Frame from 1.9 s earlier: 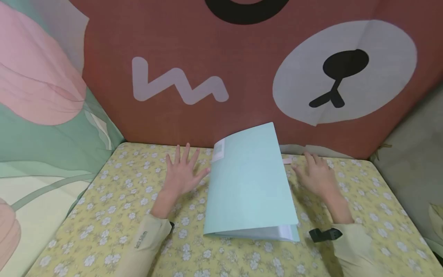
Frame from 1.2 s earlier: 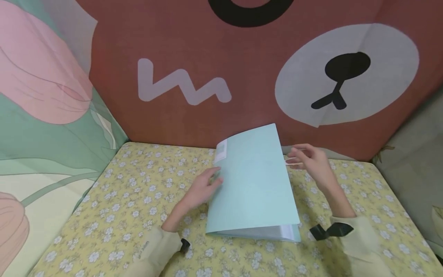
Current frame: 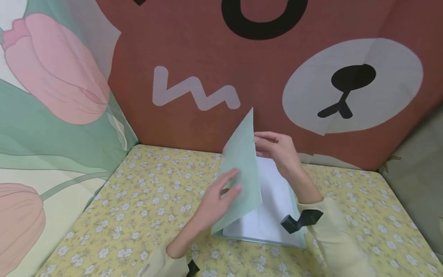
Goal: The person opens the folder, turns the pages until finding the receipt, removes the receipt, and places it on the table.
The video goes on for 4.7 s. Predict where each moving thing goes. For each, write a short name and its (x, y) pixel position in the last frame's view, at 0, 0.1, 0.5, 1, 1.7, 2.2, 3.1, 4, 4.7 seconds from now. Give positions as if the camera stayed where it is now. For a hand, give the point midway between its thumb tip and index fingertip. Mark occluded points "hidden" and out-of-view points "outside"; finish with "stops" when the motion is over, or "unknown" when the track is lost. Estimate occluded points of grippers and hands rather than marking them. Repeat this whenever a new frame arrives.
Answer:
light blue folder: (242, 181) (237, 179) (218, 183) (210, 185) (213, 192) (228, 194) (218, 192) stops
left hand: (242, 178) (239, 175) (220, 172) (186, 174) (191, 200) (206, 218) (206, 218) (208, 217) (214, 205)
right hand: (255, 137) (247, 137) (222, 144) (214, 153) (240, 164) (266, 172) (279, 171) (273, 174) (272, 171)

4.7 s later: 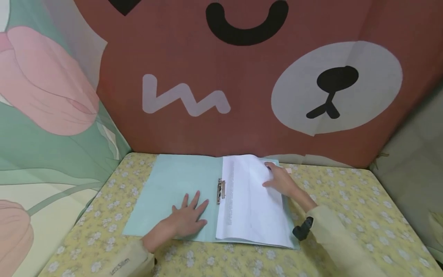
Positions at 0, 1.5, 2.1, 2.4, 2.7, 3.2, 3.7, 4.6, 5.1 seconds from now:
white sheet with printed table: (252, 198) (250, 190) (240, 184) (234, 179) (224, 176) (215, 180) (206, 192) stops
left hand: (208, 210) (207, 202) (220, 184) (226, 187) (228, 192) (209, 191) (187, 184) (179, 199) (192, 207)
right hand: (265, 173) (268, 161) (252, 154) (243, 154) (234, 154) (227, 154) (242, 155) (268, 165) (275, 168)

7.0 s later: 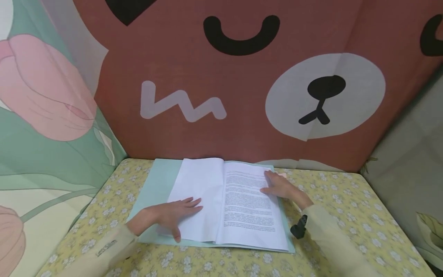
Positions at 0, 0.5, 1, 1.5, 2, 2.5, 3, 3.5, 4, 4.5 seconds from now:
white sheet with dense text: (251, 203) (251, 203) (251, 201) (251, 197) (246, 192) (233, 184) (215, 183) (209, 187) (204, 196) (198, 197)
left hand: (195, 224) (200, 210) (198, 205) (198, 185) (197, 180) (202, 177) (207, 178) (207, 188) (188, 190) (174, 193)
right hand: (264, 180) (264, 179) (268, 170) (272, 168) (260, 166) (242, 162) (225, 165) (216, 165) (231, 170) (246, 171)

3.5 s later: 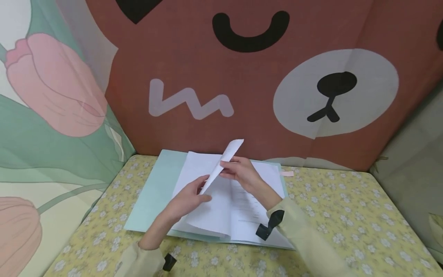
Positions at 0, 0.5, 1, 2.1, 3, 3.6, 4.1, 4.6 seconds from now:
white sheet with dense text: (216, 185) (211, 199) (213, 199) (218, 197) (205, 194) stops
white sheet with sparse text: (255, 208) (255, 208) (255, 208) (255, 208) (255, 208) (260, 201) stops
left hand: (213, 186) (195, 187) (181, 190) (193, 209) (199, 225) stops
right hand: (222, 163) (238, 168) (253, 169) (282, 173) (276, 174) (273, 175) (271, 174) (273, 170)

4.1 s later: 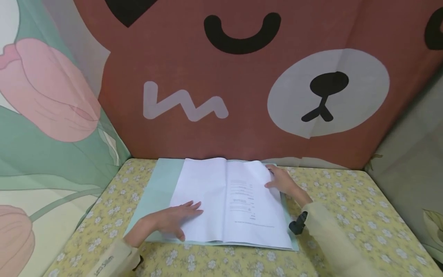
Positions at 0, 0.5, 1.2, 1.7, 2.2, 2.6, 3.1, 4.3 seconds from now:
white sheet with sparse text: (255, 202) (254, 201) (255, 201) (254, 199) (251, 197) (250, 196) (245, 195) (230, 202)
left hand: (195, 227) (195, 227) (194, 227) (195, 227) (194, 227) (207, 204) (222, 190) (218, 197)
right hand: (267, 175) (269, 171) (280, 167) (274, 168) (266, 166) (262, 164) (251, 165) (227, 169)

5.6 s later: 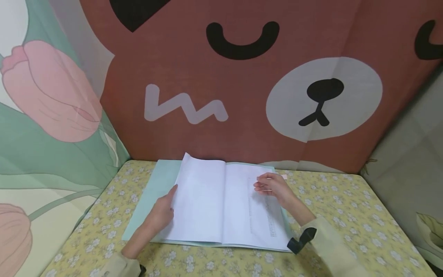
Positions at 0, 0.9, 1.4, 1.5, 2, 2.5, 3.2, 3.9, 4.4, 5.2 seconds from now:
white sheet with printed table: (253, 205) (253, 205) (253, 205) (253, 205) (253, 205) (253, 205) (249, 201) (244, 202) (240, 205) (243, 207)
left hand: (174, 197) (193, 211) (201, 220) stops
right hand: (259, 180) (263, 177) (268, 174) (269, 175) (267, 176) (269, 180) (268, 181) (267, 181) (266, 173) (271, 172)

